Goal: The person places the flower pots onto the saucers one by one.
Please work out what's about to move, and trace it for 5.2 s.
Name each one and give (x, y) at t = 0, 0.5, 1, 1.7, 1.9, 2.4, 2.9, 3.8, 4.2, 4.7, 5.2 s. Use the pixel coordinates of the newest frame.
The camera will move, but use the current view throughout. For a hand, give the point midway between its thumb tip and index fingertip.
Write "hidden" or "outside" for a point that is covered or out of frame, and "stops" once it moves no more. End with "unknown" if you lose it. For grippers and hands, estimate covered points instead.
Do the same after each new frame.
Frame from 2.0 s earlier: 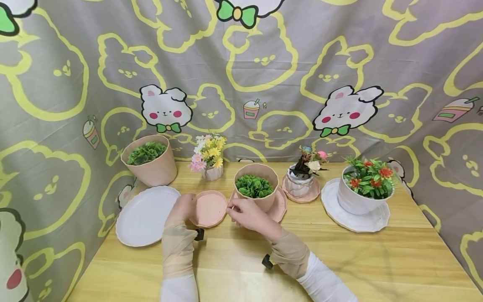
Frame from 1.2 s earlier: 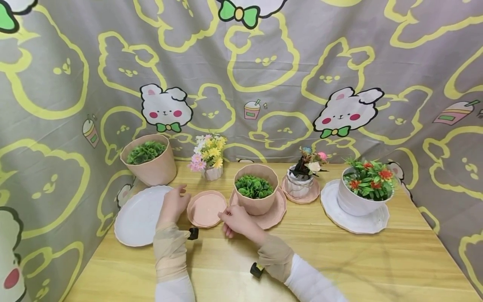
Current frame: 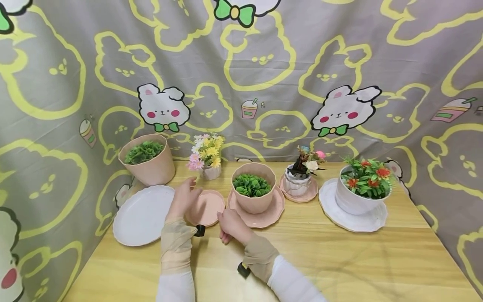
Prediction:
small white pot with yellow, pink and white flowers: (208, 159) (208, 159) (208, 159) (208, 159) (208, 159) (206, 160) (202, 159) (198, 183) (197, 192) (200, 196) (200, 196)
left hand: (197, 182) (201, 178) (209, 171) (208, 160) (208, 160) (205, 160) (203, 161) (196, 186) (194, 197) (197, 202) (198, 204)

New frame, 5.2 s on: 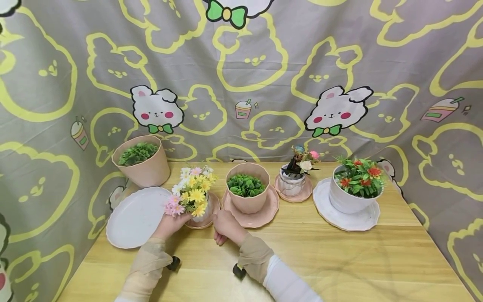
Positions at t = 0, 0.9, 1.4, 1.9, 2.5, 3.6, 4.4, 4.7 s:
small pink saucer: (201, 212) (201, 212) (201, 210) (202, 197) (205, 185) stops
small white pot with yellow, pink and white flowers: (194, 197) (195, 196) (195, 193) (198, 182) (202, 171) stops
left hand: (192, 205) (184, 223) (185, 220) (189, 204) (191, 192) (168, 192) (114, 202) (105, 212)
right hand: (213, 225) (212, 227) (210, 227) (205, 214) (205, 204) (199, 213) (197, 214) (196, 215)

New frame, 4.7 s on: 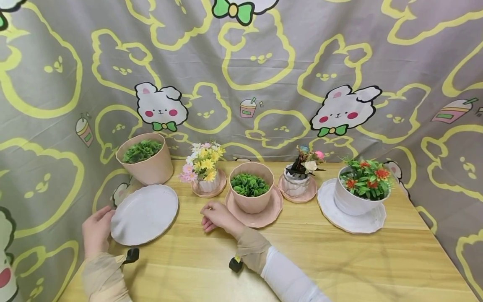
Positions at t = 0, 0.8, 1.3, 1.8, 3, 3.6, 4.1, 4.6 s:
large white saucer: (145, 215) (145, 215) (153, 219) (165, 223) (171, 222) stops
left hand: (109, 209) (108, 227) (117, 228) (130, 228) (118, 201) (114, 167) (121, 162) unknown

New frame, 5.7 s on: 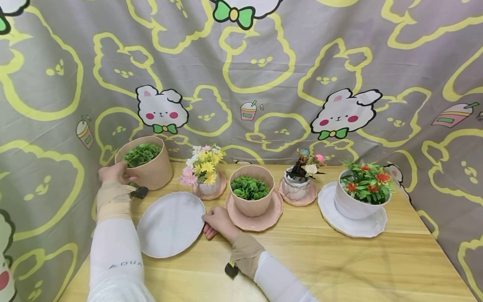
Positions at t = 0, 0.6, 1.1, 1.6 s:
large tan pot with green plant: (146, 163) (143, 164) (144, 170) (150, 183)
left hand: (119, 168) (117, 167) (117, 171) (115, 178)

